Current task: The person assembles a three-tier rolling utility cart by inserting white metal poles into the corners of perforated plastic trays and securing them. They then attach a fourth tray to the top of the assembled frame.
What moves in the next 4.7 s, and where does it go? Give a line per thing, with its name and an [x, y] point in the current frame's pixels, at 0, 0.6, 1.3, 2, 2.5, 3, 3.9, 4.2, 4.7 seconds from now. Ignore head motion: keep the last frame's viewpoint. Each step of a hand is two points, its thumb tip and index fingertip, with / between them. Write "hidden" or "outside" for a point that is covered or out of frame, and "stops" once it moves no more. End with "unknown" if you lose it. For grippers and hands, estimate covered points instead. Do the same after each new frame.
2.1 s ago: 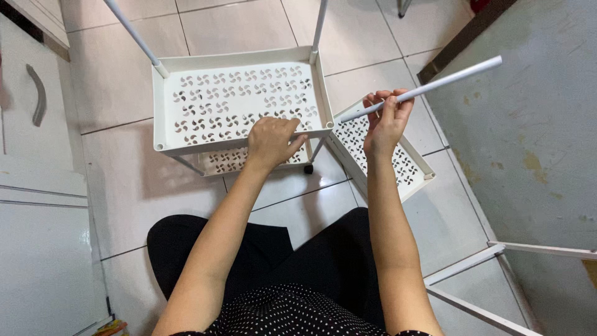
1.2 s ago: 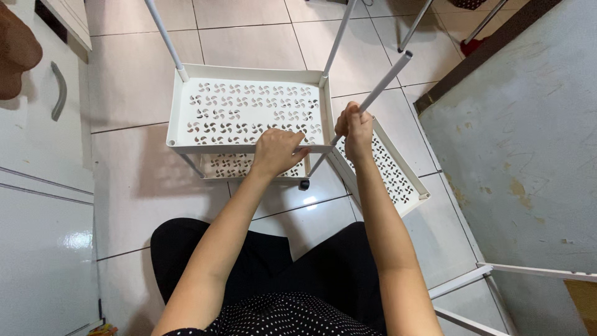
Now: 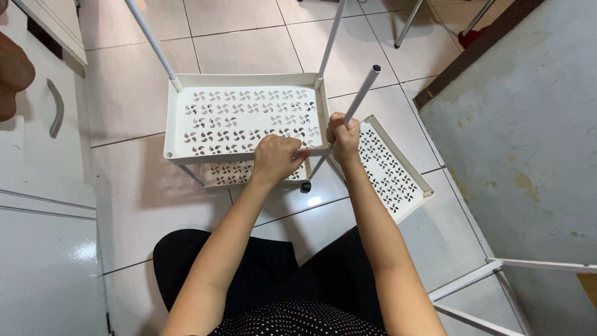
white wheeled cart frame with two trays: [247, 119] [250, 118] [256, 121] [259, 119] [255, 121] [246, 136] [233, 127] [238, 120] [235, 126]
white metal pole: [355, 105] [356, 106] [350, 87] stops
white metal pole: hidden hidden hidden hidden [371, 170] [374, 149] [267, 123] [223, 111] [206, 111]
left hand: [309, 154]/[295, 153] [307, 156]/[292, 155] [309, 155]/[293, 157] [310, 154]/[295, 155] [309, 155]/[296, 152] [296, 159]/[294, 150] [205, 171]/[164, 153] [215, 172]/[172, 149] [213, 174]/[169, 153]
right hand: [336, 114]/[339, 134] [339, 125]/[332, 127] [369, 188]/[369, 187] [362, 204]/[363, 207] [373, 176]/[366, 174] [363, 168]/[358, 159] [241, 142]/[242, 138] [208, 130]/[208, 126] [193, 140]/[193, 134]

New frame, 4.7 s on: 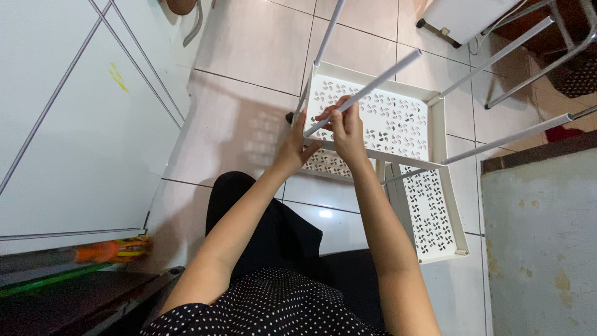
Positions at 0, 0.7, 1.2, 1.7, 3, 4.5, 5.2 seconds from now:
white wheeled cart frame with two trays: [373, 118] [374, 119] [371, 120] [371, 121] [373, 119] [366, 108] [369, 109]
white metal pole: [363, 93] [323, 100] [330, 95] [344, 111] [355, 100] [357, 91] [323, 86]
left hand: [323, 144]/[302, 106] [324, 148]/[301, 110] [321, 147]/[302, 113] [319, 152]/[299, 112] [305, 122]/[296, 88] [307, 134]/[297, 110] [307, 136]/[296, 113]
right hand: [335, 109]/[337, 104] [309, 123]/[312, 113] [310, 119]/[311, 118] [316, 117]/[323, 136] [351, 108]/[331, 113] [329, 105]/[327, 104] [307, 116]/[306, 112]

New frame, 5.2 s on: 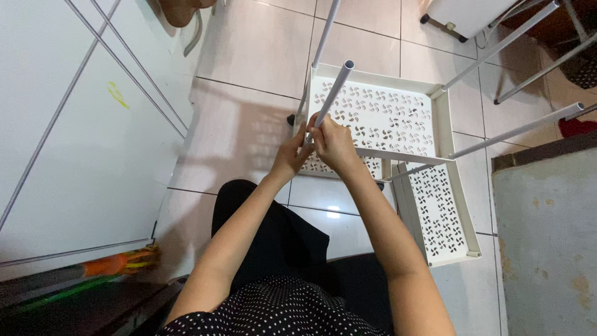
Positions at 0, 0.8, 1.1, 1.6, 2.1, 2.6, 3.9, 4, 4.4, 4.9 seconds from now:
white wheeled cart frame with two trays: [376, 116] [374, 115] [372, 117] [372, 120] [385, 138] stops
white metal pole: [329, 101] [321, 102] [319, 108] [319, 106] [314, 100] stops
white perforated plastic tray: [439, 211] [439, 211] [439, 211] [439, 211] [439, 211] [439, 211] [431, 231] [436, 230] [475, 218] [576, 176]
left hand: [314, 147]/[302, 124] [308, 142]/[300, 116] [310, 149]/[308, 142] [309, 145]/[301, 118] [310, 171]/[291, 145] [359, 199]/[357, 171] [377, 212]/[386, 195] [378, 213]/[388, 195] [386, 212]/[398, 193] [380, 203]/[393, 180]
right hand: [313, 128]/[312, 125] [309, 97]/[308, 121] [304, 115]/[314, 131] [304, 112]/[304, 124] [338, 143]/[344, 129] [392, 196]/[401, 184] [404, 243]/[404, 240] [411, 242]/[408, 241] [443, 234]/[441, 237] [520, 215]/[520, 216]

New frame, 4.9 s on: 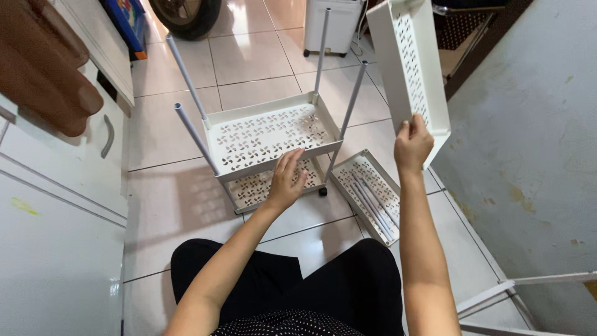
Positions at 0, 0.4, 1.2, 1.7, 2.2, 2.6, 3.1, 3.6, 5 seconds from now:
white metal pole: [198, 140] [198, 140] [198, 140] [246, 124] [245, 122] [244, 125] [242, 124] [245, 122] [230, 120]
white perforated plastic tray: [412, 75] [397, 27] [302, 4] [299, 12] [300, 15] [300, 16] [298, 19] [297, 17] [307, 18]
left hand: [306, 172]/[303, 150] [281, 164]/[275, 139] [222, 101]/[219, 85] [228, 90]/[239, 85] [220, 82]/[238, 80] [209, 60]/[244, 73] [230, 57]/[243, 60] [220, 68]/[248, 64] [224, 50]/[237, 62]
right hand: [406, 122]/[408, 123] [398, 80]/[398, 74] [362, 31]/[359, 26] [358, 32]/[354, 27] [360, 36]/[354, 28] [360, 34]/[353, 28] [348, 35]/[335, 29] [247, 71]/[239, 52] [250, 77]/[238, 62]

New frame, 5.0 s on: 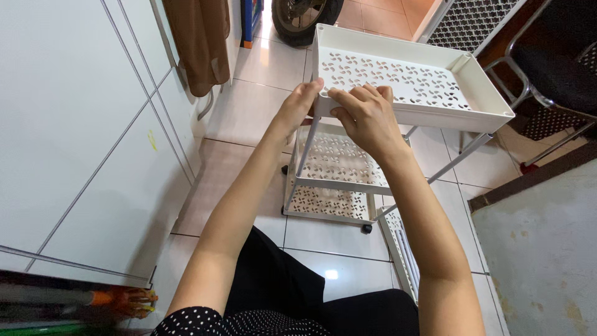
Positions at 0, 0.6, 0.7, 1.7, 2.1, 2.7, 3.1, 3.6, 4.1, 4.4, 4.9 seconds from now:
white wheeled cart frame with two trays: [345, 161] [346, 159] [345, 162] [345, 167] [337, 164] [336, 168] [335, 165] [336, 167] [332, 165] [333, 165] [334, 172]
white metal pole: [308, 144] [309, 143] [309, 145] [359, 193] stops
left hand: [319, 80]/[321, 90] [317, 87]/[320, 90] [316, 87]/[319, 90] [301, 72]/[307, 67] [296, 73]/[310, 91] [301, 79]/[316, 91] [300, 81]/[315, 96] [306, 67]/[318, 76] [305, 71]/[319, 82] [303, 85]/[314, 78] [310, 102]/[322, 103]
right hand: [333, 111]/[330, 96] [330, 115]/[328, 99] [329, 114]/[328, 98] [372, 127]/[380, 139] [399, 123]/[396, 134] [337, 92]/[332, 78] [339, 92]/[326, 80] [340, 92]/[326, 84] [341, 93]/[326, 84] [344, 90]/[334, 81] [323, 86]/[330, 86]

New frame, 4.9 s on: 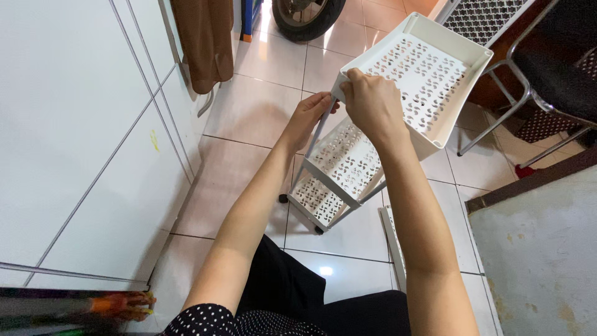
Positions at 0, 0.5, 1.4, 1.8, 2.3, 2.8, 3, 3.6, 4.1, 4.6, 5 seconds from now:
white wheeled cart frame with two trays: [347, 166] [348, 160] [346, 165] [344, 164] [368, 169] [377, 174] [377, 162] [364, 151] [365, 153] [352, 150] [367, 155]
white metal pole: [482, 139] [482, 139] [482, 139] [482, 139] [482, 139] [482, 139] [482, 139] [467, 155] [463, 178] [457, 189] [467, 186]
white perforated plastic tray: [418, 77] [414, 76] [417, 82] [415, 81] [416, 80] [428, 87] [421, 80] [419, 67] [406, 71] [400, 71] [407, 73]
left hand: [329, 97]/[339, 99] [331, 100]/[341, 100] [340, 75]/[343, 69] [334, 72]/[338, 72] [391, 105]/[395, 82] [427, 156]/[410, 143] [392, 121]/[375, 125] [341, 79]/[348, 74] [384, 82]/[388, 46] [447, 152]/[462, 125] [441, 154]/[461, 127]
right hand: [345, 82]/[351, 83] [348, 84]/[351, 84] [344, 95]/[348, 97] [341, 92]/[346, 88] [432, 88]/[434, 77] [475, 135]/[494, 116] [471, 142]/[500, 124] [464, 135]/[460, 127] [447, 153]/[438, 153] [429, 162]/[425, 165] [440, 160]/[439, 155]

